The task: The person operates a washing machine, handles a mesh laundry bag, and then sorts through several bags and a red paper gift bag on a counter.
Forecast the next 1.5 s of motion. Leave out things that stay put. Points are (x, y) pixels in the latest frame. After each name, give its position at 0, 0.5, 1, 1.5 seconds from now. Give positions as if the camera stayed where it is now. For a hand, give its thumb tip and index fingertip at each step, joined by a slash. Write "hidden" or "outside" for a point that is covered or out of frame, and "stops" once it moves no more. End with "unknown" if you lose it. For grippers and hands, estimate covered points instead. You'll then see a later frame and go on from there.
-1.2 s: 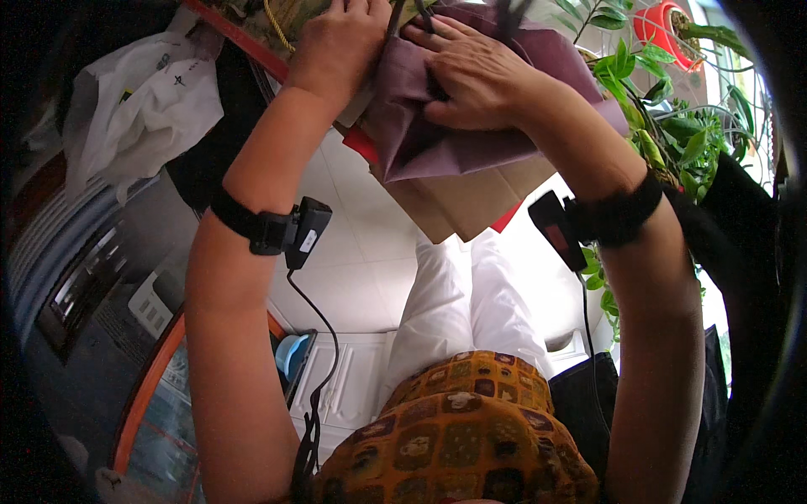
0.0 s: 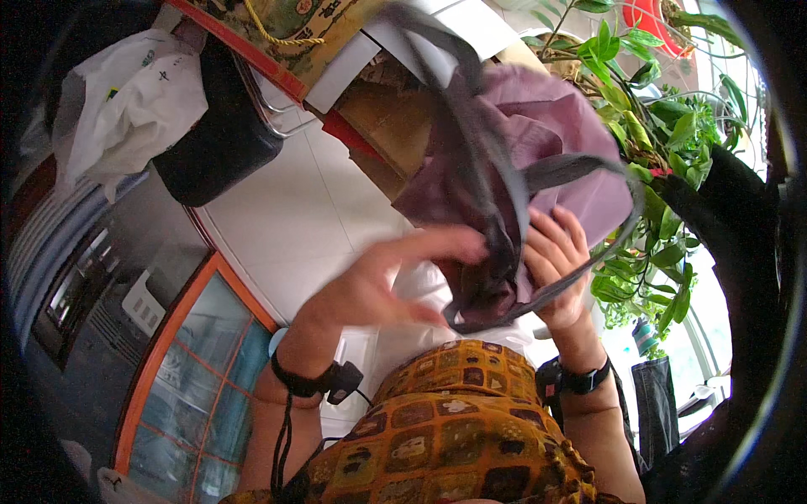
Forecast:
purple fabric tote bag with gray handles: (530, 170) (474, 269) (486, 266) (582, 101)
patterned red-sided gift bag stuffed with cardboard: (328, 57) (348, 49) (354, 37) outside
left hand: (432, 296)/(439, 211) (277, 93)/(313, 85) (282, 80)/(311, 72) (376, 2)/(390, 3)
right hand: (523, 263)/(524, 246) (509, 283)/(523, 246) (513, 219)/(531, 180) (602, 38)/(613, 20)

